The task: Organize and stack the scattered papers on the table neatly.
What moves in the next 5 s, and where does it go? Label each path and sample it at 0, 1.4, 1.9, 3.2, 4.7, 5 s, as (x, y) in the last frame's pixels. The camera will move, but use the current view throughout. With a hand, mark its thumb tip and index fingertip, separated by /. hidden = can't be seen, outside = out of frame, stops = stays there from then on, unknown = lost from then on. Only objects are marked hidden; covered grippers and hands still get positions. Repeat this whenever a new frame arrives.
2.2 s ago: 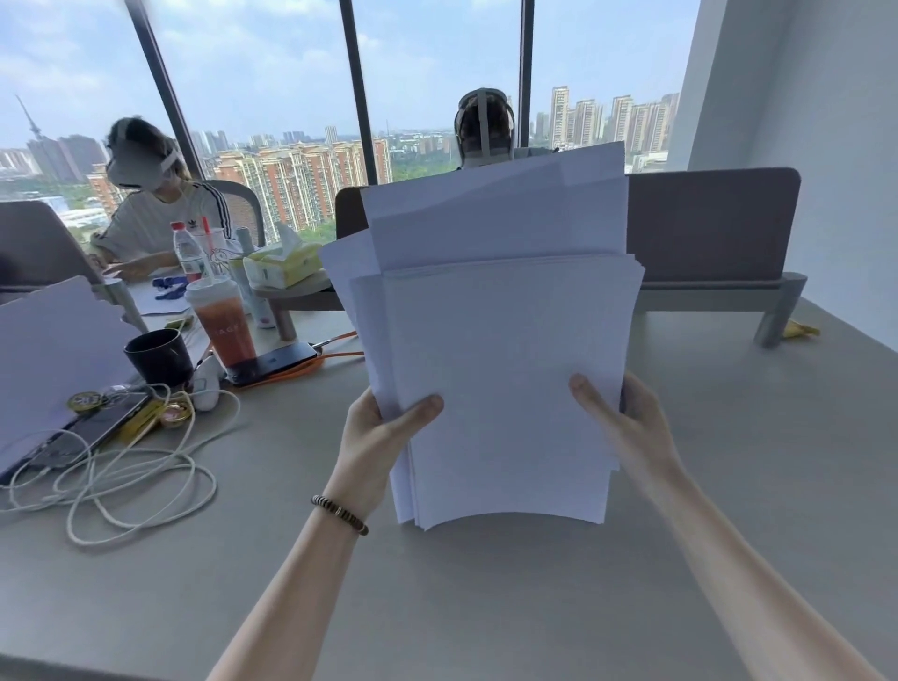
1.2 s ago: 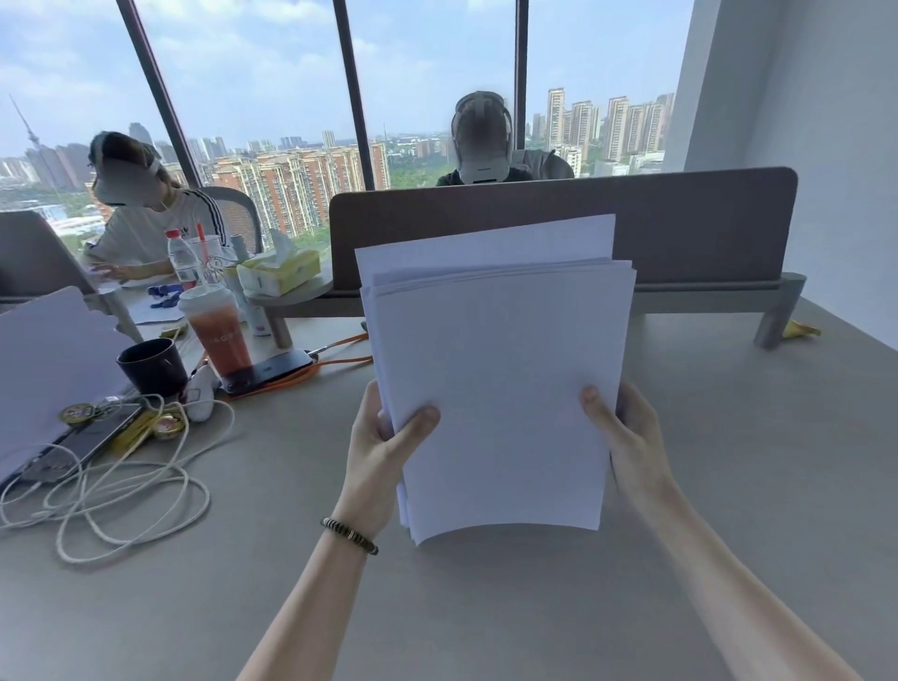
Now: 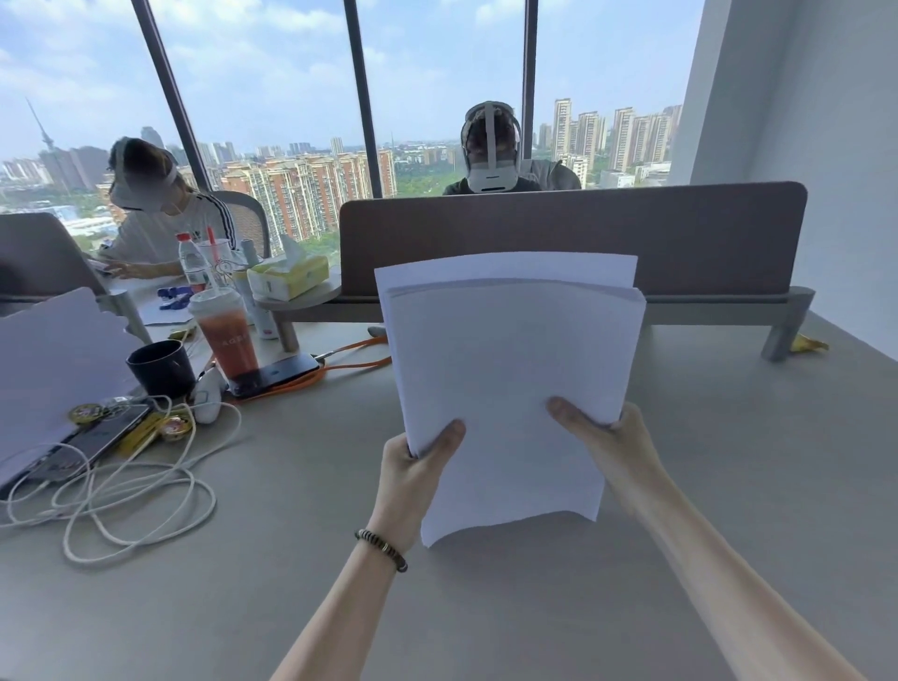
stack of white papers: (508, 393) (484, 427) (482, 443) (489, 431) (482, 376) (482, 386)
left hand: (465, 425)/(465, 441) (407, 435)/(406, 431) (404, 443)/(404, 427) (406, 417)/(416, 423) (436, 400)/(438, 402) (449, 411)/(442, 413)
right hand: (547, 402)/(547, 404) (577, 387)/(588, 381) (577, 401)/(570, 388) (575, 404)/(568, 405) (552, 347)/(536, 339) (544, 366)/(533, 357)

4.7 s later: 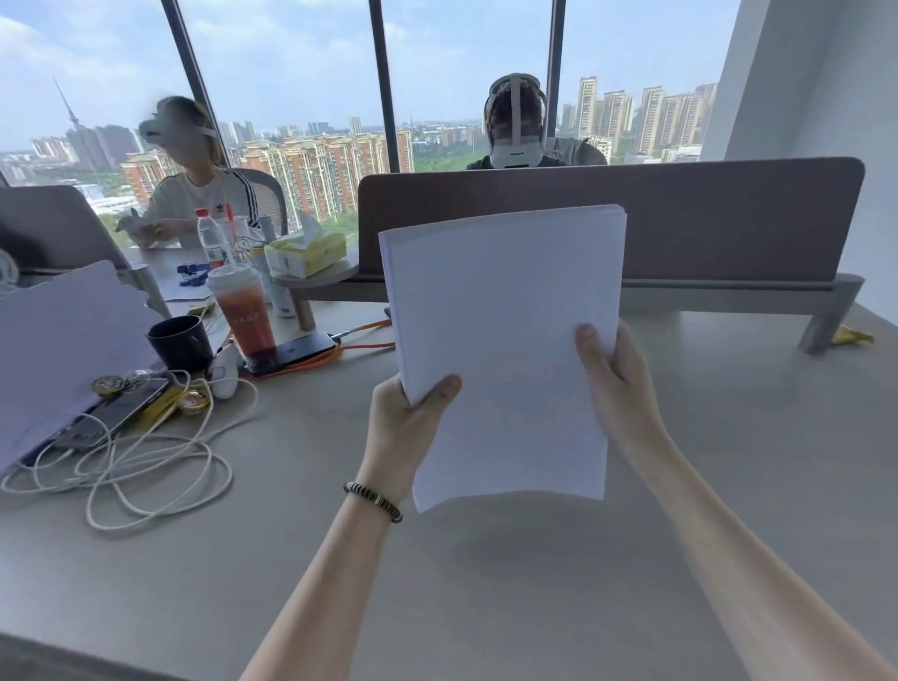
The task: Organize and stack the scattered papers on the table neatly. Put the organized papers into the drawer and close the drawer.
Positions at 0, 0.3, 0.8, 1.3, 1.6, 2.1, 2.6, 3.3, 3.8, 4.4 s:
stack of white papers: (505, 358) (504, 369) (495, 384) (429, 417) (360, 406) (198, 461) outside outside outside outside
left hand: (456, 382)/(458, 384) (469, 393)/(462, 395) (462, 396)/(457, 398) (355, 416)/(376, 415) (219, 466)/(264, 441) (111, 541)/(103, 516) outside outside outside outside
right hand: (580, 329)/(564, 321) (571, 349)/(559, 340) (556, 368)/(543, 367) (481, 375)/(471, 369) (417, 376)/(408, 376) (262, 430)/(254, 421) (125, 500)/(101, 498) outside outside outside

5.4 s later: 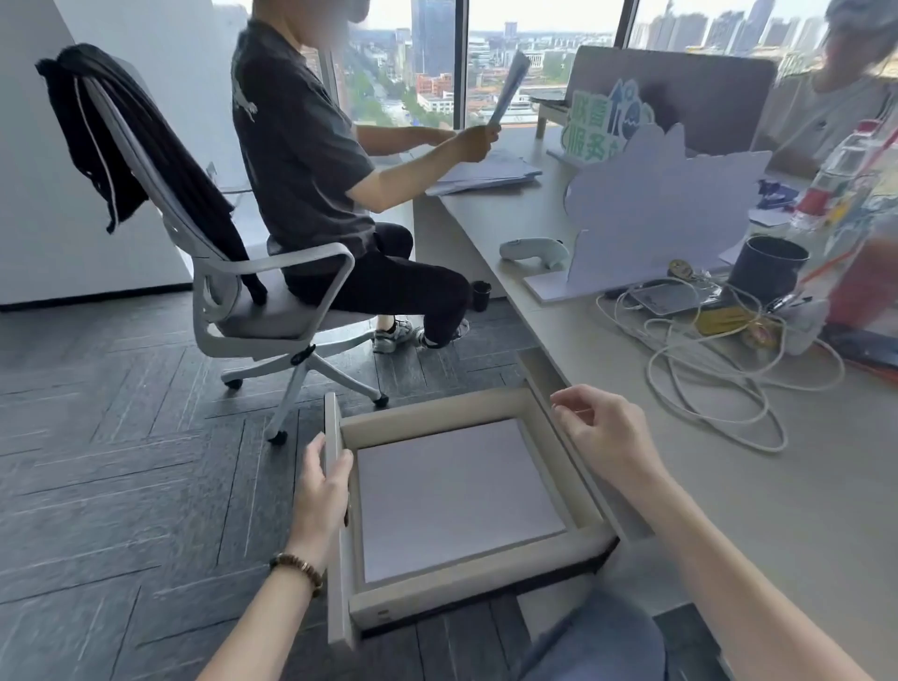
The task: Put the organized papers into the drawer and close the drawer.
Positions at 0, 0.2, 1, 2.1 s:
light gray desk drawer: (466, 562) (475, 567) (541, 537) (560, 425)
left hand: (346, 448)/(327, 429) (337, 439)/(330, 442) (417, 431)/(446, 435) (534, 404)/(551, 415)
right hand: (560, 410)/(548, 405) (617, 413)/(606, 410) (671, 428)/(658, 429) (671, 439)/(663, 420)

